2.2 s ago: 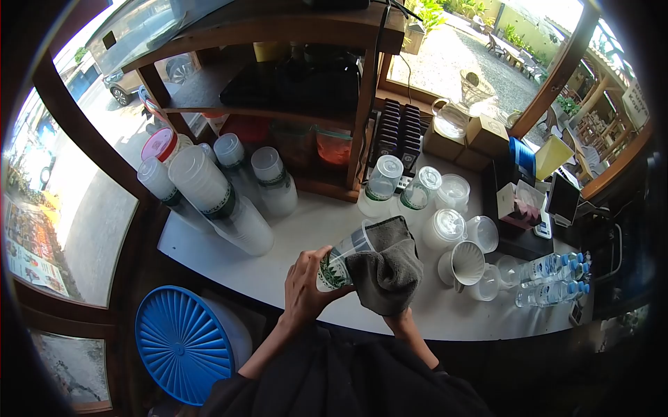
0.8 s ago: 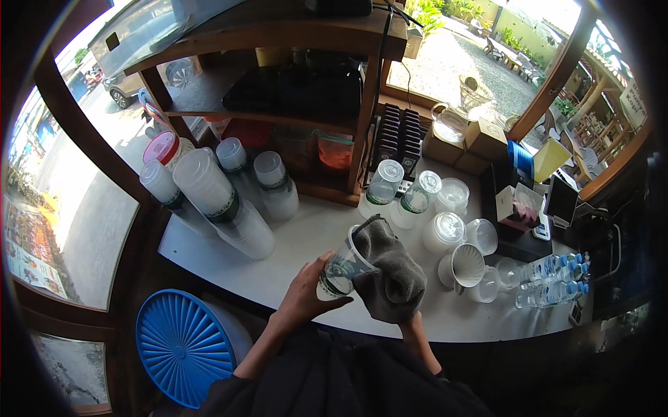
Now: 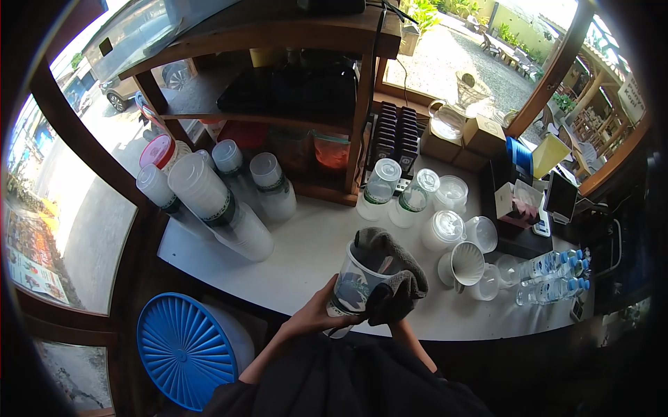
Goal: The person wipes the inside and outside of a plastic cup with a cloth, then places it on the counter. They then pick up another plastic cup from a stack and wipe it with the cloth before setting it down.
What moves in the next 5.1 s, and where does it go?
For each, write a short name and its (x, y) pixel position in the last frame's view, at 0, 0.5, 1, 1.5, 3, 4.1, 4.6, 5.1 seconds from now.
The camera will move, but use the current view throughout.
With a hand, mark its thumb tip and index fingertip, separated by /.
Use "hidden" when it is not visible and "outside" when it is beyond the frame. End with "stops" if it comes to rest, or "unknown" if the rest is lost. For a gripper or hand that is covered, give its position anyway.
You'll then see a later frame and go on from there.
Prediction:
dark grey cloth: (395, 279) (394, 267) (369, 302) (354, 304) (433, 283) (416, 281) (419, 285) (425, 285)
clear plastic cup with green print: (356, 281) (357, 281) (355, 258) (317, 251) (339, 211) (341, 204) stops
clear plastic cup with green print: (205, 195) (205, 195) (205, 195) (205, 195) (205, 195) (205, 193) (178, 166) (242, 216)
left hand: (359, 320)/(350, 273) (360, 310)/(352, 267) (352, 290)/(343, 254) (308, 260)/(306, 247) (319, 210)/(350, 224) (241, 224)/(203, 209) (215, 200)/(179, 182) (295, 291)/(231, 242)
right hand: (366, 288)/(374, 273) (390, 259)/(380, 243) (342, 292)/(346, 267) (328, 299)/(343, 264) (422, 275)/(422, 264) (401, 282)/(403, 266) (402, 289)/(406, 272) (400, 309)/(404, 287)

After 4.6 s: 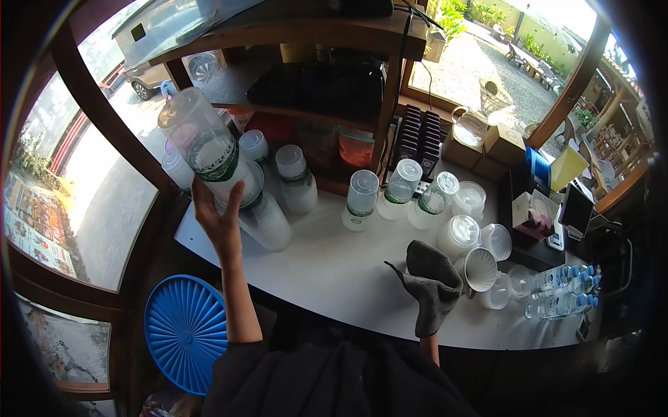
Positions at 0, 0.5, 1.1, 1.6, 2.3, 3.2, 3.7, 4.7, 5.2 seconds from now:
dark grey cloth: (432, 284) (437, 284) (411, 284) (430, 278) (429, 270) (407, 279) (406, 281) (367, 261) (364, 267)
clear plastic cup with green print: (208, 148) (266, 197) (396, 264) (382, 266) (373, 268) (362, 272) (360, 282) (367, 245) (374, 244)
left hand: (241, 183)/(207, 164) (312, 275)/(254, 221) (370, 305)/(375, 261) (364, 285)/(329, 225) (333, 280)/(320, 239) (356, 278)/(346, 238) (369, 290)/(362, 267) (315, 247)/(320, 235) (323, 248)/(336, 242)
right hand: (415, 287)/(420, 270) (411, 306)/(417, 285) (391, 287)/(401, 266) (397, 282)/(408, 259) (397, 272)/(410, 249) (384, 286)/(393, 263) (387, 283)/(390, 266) (353, 299)/(360, 270) (349, 295)/(363, 263)

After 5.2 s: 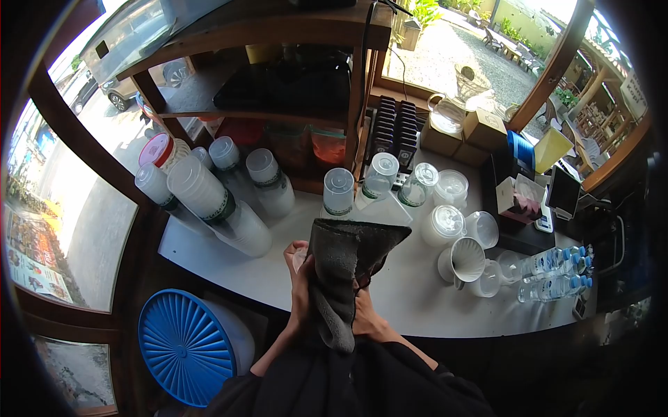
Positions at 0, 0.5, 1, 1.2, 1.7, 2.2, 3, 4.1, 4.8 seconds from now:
dark grey cloth: (344, 269) (363, 272) (343, 267) (351, 255) (377, 280) (352, 286) (360, 293) (394, 266) (397, 265)
clear plastic cup with green print: (353, 245) (374, 241) (354, 231) (350, 233) (366, 254) (363, 254) (360, 254) (362, 266) (343, 277)
left hand: (299, 255)/(313, 246) (316, 261)/(322, 246) (300, 262)/(315, 253) (300, 265)/(314, 256) (309, 257)/(315, 241) (313, 258)/(334, 253) (317, 262)/(313, 238) (344, 299)/(318, 268) (342, 303)/(326, 271)
right hand: (332, 298)/(343, 264) (330, 301)/(343, 266) (330, 288)/(341, 252) (335, 282)/(349, 250) (412, 266)/(386, 249) (337, 293)/(340, 281) (335, 296)/(342, 292) (366, 267)/(373, 254) (398, 252)/(392, 243)

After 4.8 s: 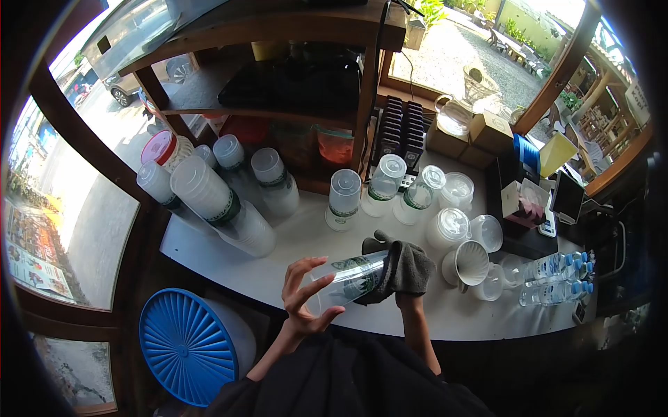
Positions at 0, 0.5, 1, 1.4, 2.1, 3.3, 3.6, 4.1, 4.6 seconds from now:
dark grey cloth: (403, 269) (379, 282) (379, 301) (365, 300) (377, 288) (352, 293) (372, 294) (368, 295) (387, 292)
clear plastic cup with green print: (350, 280) (339, 287) (343, 303) (336, 293) (332, 280) (365, 251) (340, 261) (306, 230) (317, 255)
left hand: (349, 307)/(333, 275) (348, 304)/(347, 275) (355, 312)/(365, 286) (332, 284)/(336, 261) (318, 265)/(313, 251) (356, 325)/(322, 259) (339, 281)/(324, 229) (323, 247)/(286, 225) (326, 262)/(285, 228)
right hand: (405, 256)/(398, 246) (353, 288)/(358, 273) (363, 309)/(361, 279) (340, 307)/(353, 276) (346, 294)/(361, 256) (336, 291)/(342, 276) (350, 301)/(348, 278) (349, 298)/(355, 283) (350, 295)/(358, 278)

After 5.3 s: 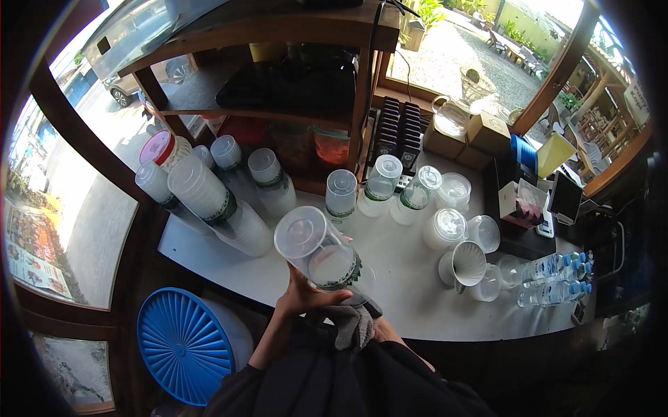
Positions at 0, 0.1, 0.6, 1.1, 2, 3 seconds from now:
dark grey cloth: (353, 321) (353, 320) (357, 322) (376, 297) (380, 267) (458, 284)
clear plastic cup with green print: (325, 256) (319, 260) (305, 263) (317, 255) (345, 286) (377, 237)
left hand: (355, 296)/(331, 234) (350, 297)/(329, 236) (331, 302)/(322, 242) (335, 274)/(284, 227) (357, 310)/(345, 257) (385, 254)/(360, 220)
right hand: (337, 314)/(341, 291) (346, 323)/(349, 300) (348, 322)/(354, 298) (367, 285)/(360, 279) (350, 289)/(358, 260) (471, 286)/(470, 277)

